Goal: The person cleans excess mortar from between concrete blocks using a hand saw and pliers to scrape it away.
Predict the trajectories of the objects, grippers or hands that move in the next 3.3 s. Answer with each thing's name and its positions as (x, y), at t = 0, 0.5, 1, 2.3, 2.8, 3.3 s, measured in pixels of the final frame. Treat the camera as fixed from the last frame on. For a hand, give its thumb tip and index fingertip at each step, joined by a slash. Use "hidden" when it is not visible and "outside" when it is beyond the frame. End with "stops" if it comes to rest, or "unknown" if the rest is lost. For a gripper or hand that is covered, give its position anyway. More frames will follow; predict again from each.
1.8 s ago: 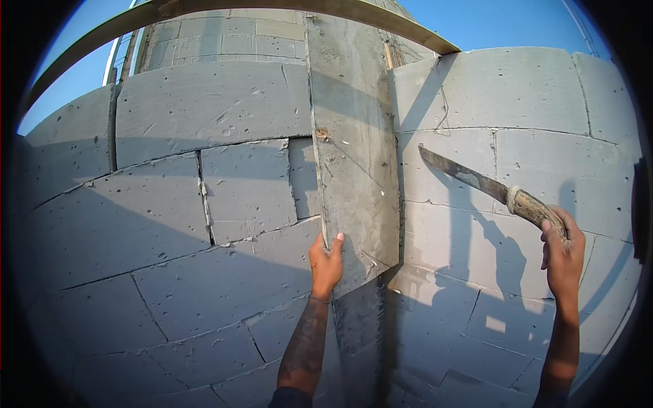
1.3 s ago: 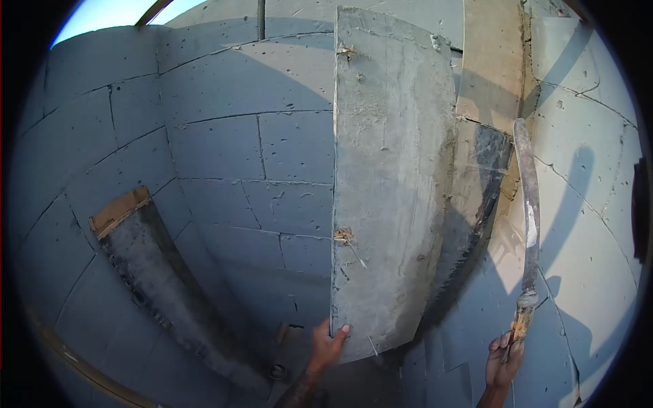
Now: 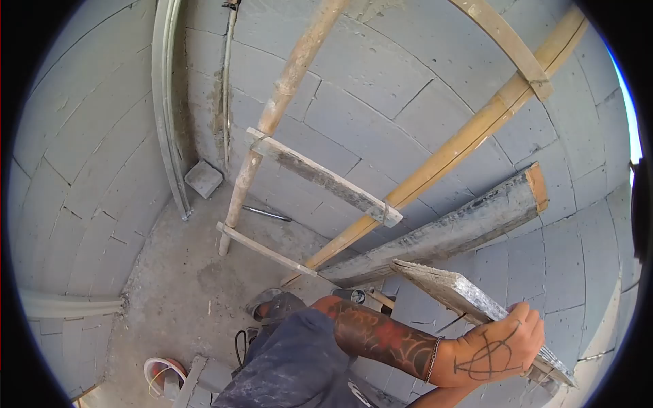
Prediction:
long-bladed machete: (541, 379) (493, 353) (460, 373) (338, 399) outside outside
light grey cement-coated formwork board: (485, 311) (482, 347) (439, 345) (444, 278) hidden hidden
left hand: (519, 344)/(519, 334) (406, 281)/(415, 272) (356, 294)/(382, 271) (459, 243)/(448, 236) unknown
right hand: (516, 358)/(517, 345) (492, 373)/(497, 357) (446, 361)/(447, 360) (320, 401)/(313, 402) unknown

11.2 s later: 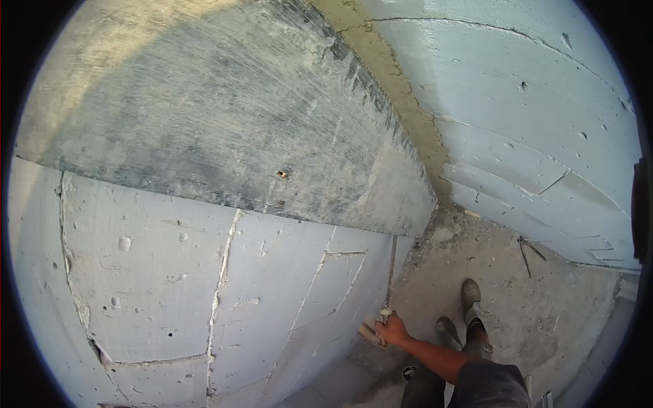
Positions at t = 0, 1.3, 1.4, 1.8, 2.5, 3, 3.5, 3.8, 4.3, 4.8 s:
long-bladed machete: (389, 291) (328, 385) (317, 387) (261, 341) (275, 330) (279, 318) (197, 355) (197, 336) (194, 332) (187, 300)
right hand: (375, 319)/(383, 316) (313, 401)/(321, 403) outside/(311, 407) (246, 374)/(263, 371) (262, 371)/(285, 361) (263, 358)/(282, 348) (196, 392)/(213, 386) (183, 363)/(210, 348) (189, 373)/(223, 352) (173, 349)/(201, 333)

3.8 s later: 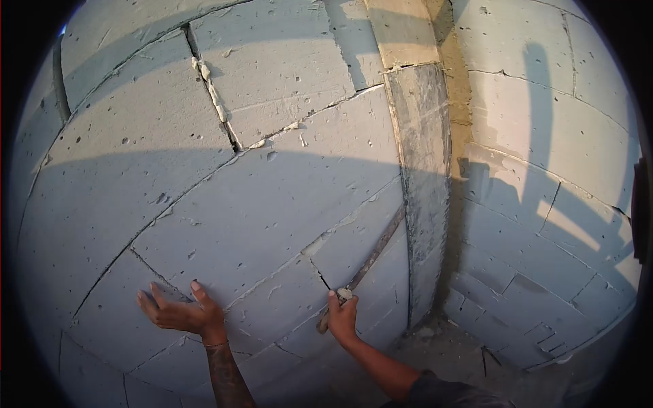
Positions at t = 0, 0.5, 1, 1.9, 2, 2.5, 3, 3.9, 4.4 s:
long-bladed machete: (362, 271) (364, 268) (369, 253) (375, 255) (375, 255) (391, 260) (392, 262) (400, 264) (404, 272)
left hand: (190, 278)/(150, 281) (316, 338)/(302, 335) (341, 297)/(328, 301) (342, 299)/(336, 308) (348, 292)/(340, 301) (366, 307)/(363, 320) (372, 315)/(369, 328) (381, 315)/(380, 326) (397, 323)/(391, 330)
right hand: (329, 287)/(341, 290) (333, 293)/(345, 297) (340, 273)/(345, 278) (344, 287)/(346, 289) (345, 287)/(346, 288) (367, 296)/(369, 304) (372, 304)/(375, 312) (378, 304)/(382, 311) (386, 310)/(388, 313)

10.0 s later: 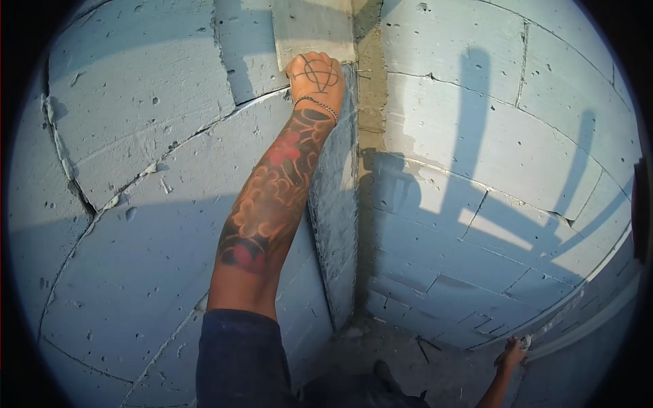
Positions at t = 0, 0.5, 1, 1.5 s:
long-bladed machete: (541, 329) (548, 298) (459, 270) (400, 312)
left hand: (330, 73)/(319, 75) (330, 72)/(319, 76) (364, 106)/(353, 83) (425, 335)/(423, 338)
right hand: (517, 337)/(519, 335) (501, 326)/(511, 323) (438, 325)/(448, 320) (428, 358)/(428, 346)

